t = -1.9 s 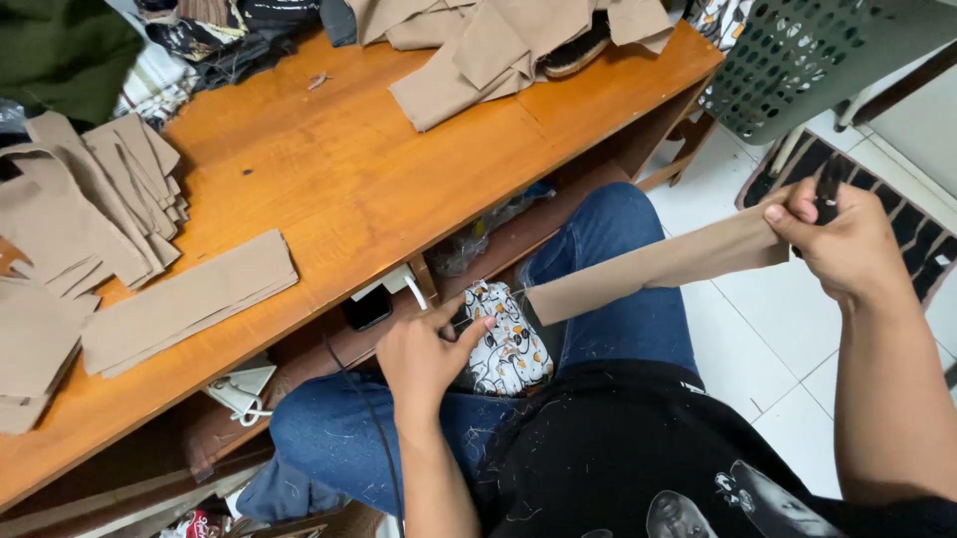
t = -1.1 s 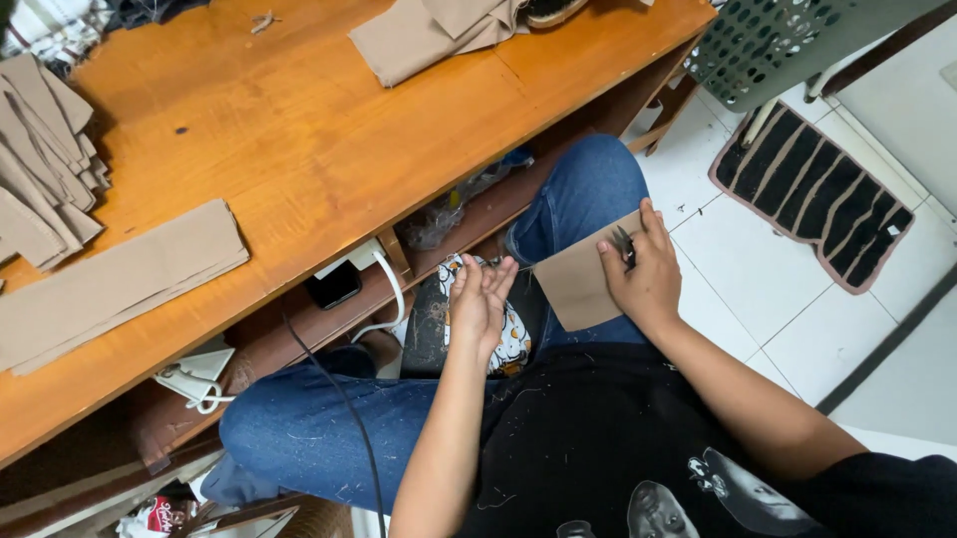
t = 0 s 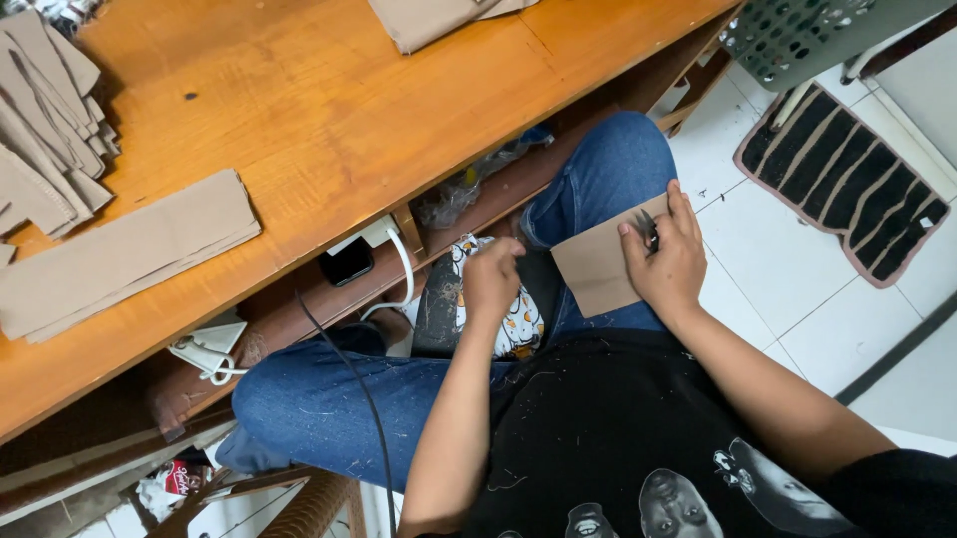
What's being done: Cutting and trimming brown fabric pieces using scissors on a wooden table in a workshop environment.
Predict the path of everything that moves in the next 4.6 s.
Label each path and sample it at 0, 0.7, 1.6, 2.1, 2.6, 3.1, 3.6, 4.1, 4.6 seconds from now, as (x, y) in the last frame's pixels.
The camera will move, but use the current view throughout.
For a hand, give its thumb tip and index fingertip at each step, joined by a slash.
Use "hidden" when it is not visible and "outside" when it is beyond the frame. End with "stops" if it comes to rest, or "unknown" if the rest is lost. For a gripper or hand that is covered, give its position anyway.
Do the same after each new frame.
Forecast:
brown rectangular fabric strip: (606, 265) (631, 251) (635, 238) (429, 178) (373, 107) (359, 102) (349, 93) (337, 108) (339, 102)
black thread snips: (648, 232) (701, 249) (726, 217) (583, 213) (494, 178) (509, 164) (514, 137) (497, 137) (497, 201)
left hand: (512, 248)/(523, 249) (545, 251)/(515, 270) (557, 258)/(557, 247) (269, 86)/(291, 39) (384, 60)/(361, 19) (385, 70)/(348, 19) (375, 59)/outside (489, 192)/(458, 198) (446, 178)/(442, 172)
right hand: (625, 226)/(647, 246) (687, 227)/(690, 254) (687, 216)/(716, 228) (541, 250)/(582, 240) (451, 210)/(485, 202) (470, 186)/(497, 191) (462, 159)/(496, 166) (462, 164)/(494, 166) (491, 177)/(492, 216)

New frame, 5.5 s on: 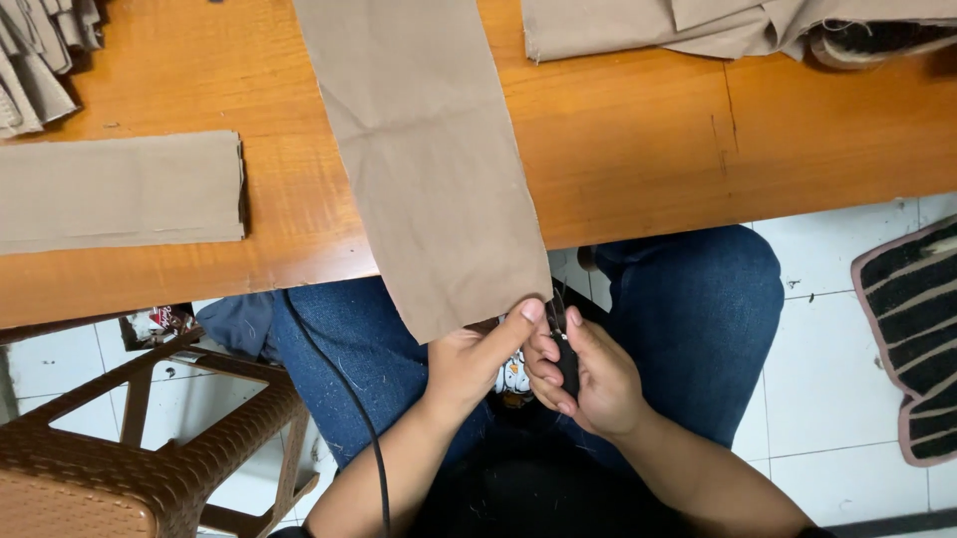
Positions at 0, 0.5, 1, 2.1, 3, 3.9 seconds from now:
brown rectangular fabric strip: (426, 127) (434, 130) (440, 137) (438, 145) (445, 152) (448, 158)
left hand: (538, 295)/(536, 294) (543, 296)/(531, 287) (559, 291)/(547, 309) (553, 295)/(543, 310) (550, 301)/(544, 315) (548, 306)/(545, 319)

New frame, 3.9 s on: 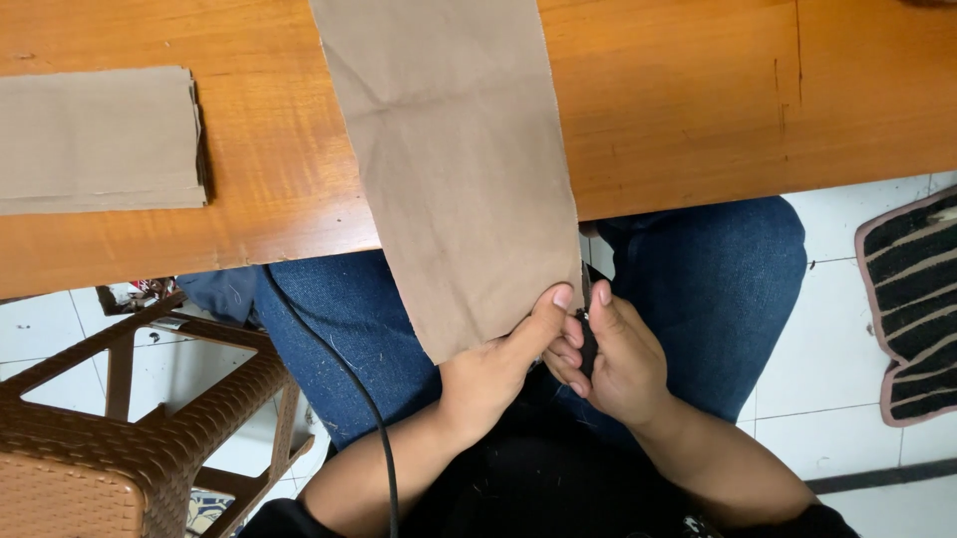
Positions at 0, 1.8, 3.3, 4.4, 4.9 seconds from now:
brown rectangular fabric strip: (456, 108) (460, 113) (467, 119) (473, 123) (474, 128)
left hand: (572, 287)/(565, 301) (569, 292)/(571, 312) (565, 302)/(570, 331) (573, 311)/(579, 339) (572, 316)/(580, 330)

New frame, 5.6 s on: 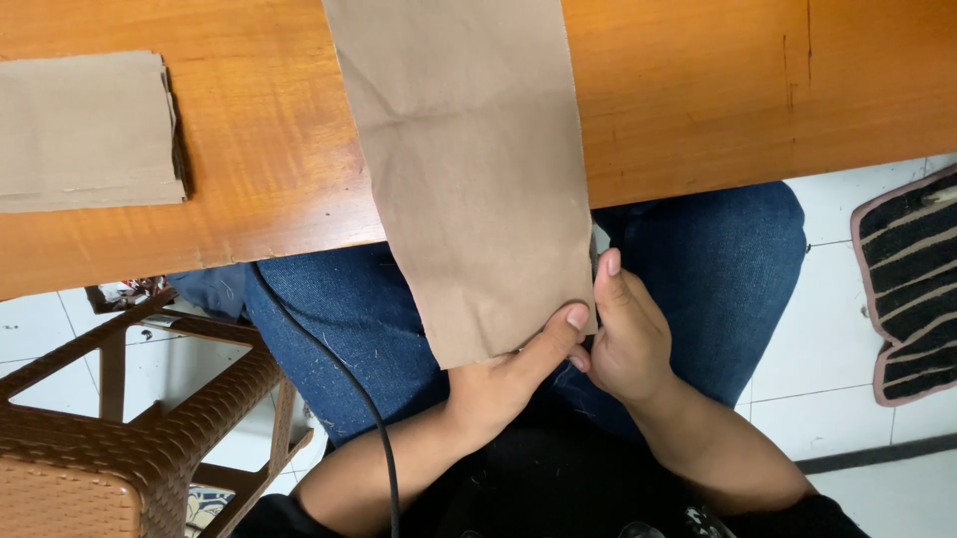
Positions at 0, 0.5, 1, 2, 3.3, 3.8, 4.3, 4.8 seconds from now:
brown rectangular fabric strip: (470, 114) (470, 116) (470, 117) (476, 134) (477, 141) (478, 145) (476, 133) (476, 147)
black thread snips: (594, 284) (594, 280) (595, 280) (601, 263) (604, 260) (601, 256) (619, 260) (637, 279)
left hand: (578, 309)/(583, 330) (579, 312)/(584, 340) (584, 316)/(588, 349) (588, 328)/(594, 339) (586, 333)/(569, 278) (585, 335)/(563, 271) (574, 373)/(581, 309) (546, 317)/(535, 220)
right hand: (608, 260)/(550, 325) (609, 262)/(547, 321) (610, 259)/(552, 322) (613, 243)/(597, 332) (618, 244)/(580, 294) (621, 233)/(539, 249) (587, 272)/(572, 265) (579, 295)/(601, 301)

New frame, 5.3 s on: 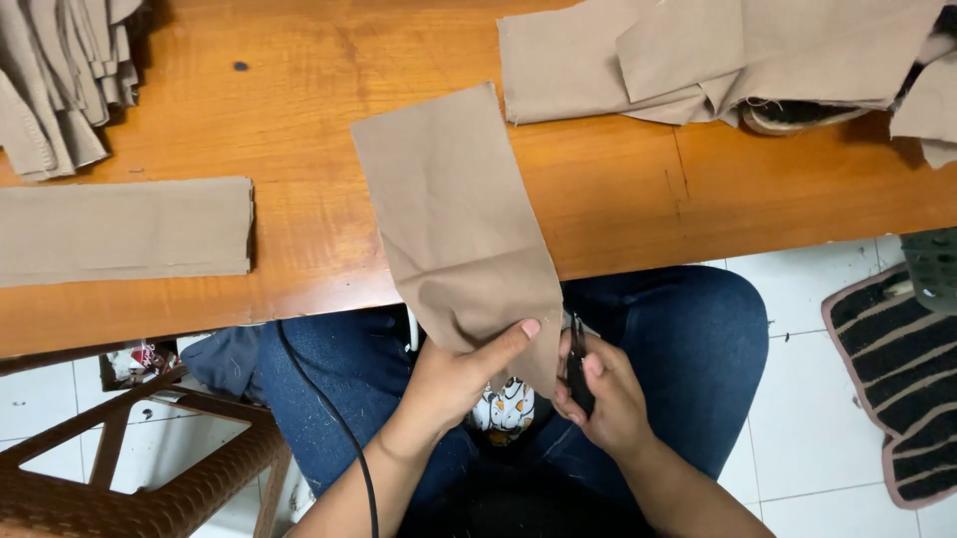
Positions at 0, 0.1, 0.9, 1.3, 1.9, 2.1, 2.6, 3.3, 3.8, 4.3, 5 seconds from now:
left hand: (533, 324)/(533, 300) (539, 326)/(530, 298) (539, 320)/(530, 323) (540, 322)/(522, 304) stops
right hand: (587, 356)/(549, 364) (595, 345)/(548, 366) (573, 342)/(546, 383) (565, 349)/(547, 406) (568, 348)/(544, 399) (569, 343)/(547, 397) (573, 339)/(551, 389) (569, 348)/(548, 406) (569, 346)/(548, 395) (572, 337)/(536, 378) (573, 341)/(538, 372)

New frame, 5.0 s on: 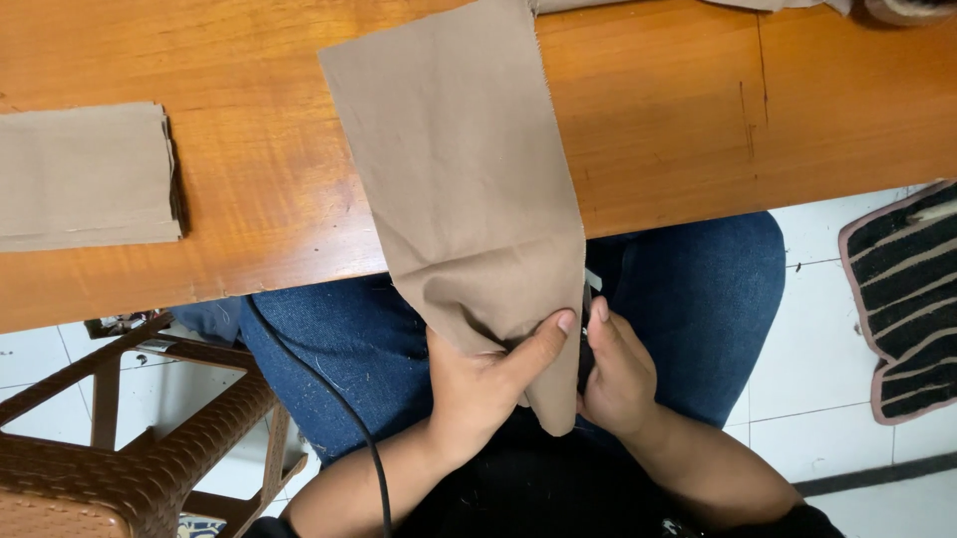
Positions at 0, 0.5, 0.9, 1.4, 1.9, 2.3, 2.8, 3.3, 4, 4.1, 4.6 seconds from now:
black thread snips: (586, 332) (586, 328) (585, 325) (590, 322) (588, 320) (591, 320) (594, 312) (591, 307) (592, 302) stops
right hand: (597, 309)/(554, 344) (598, 301)/(536, 327) (601, 296)/(537, 338) (603, 294)/(551, 314) (602, 287)/(527, 291) (604, 287)/(538, 300) (605, 280)/(573, 352) (604, 276)/(542, 306) (608, 276)/(543, 297) (609, 274)/(534, 292) (609, 274)/(530, 279)

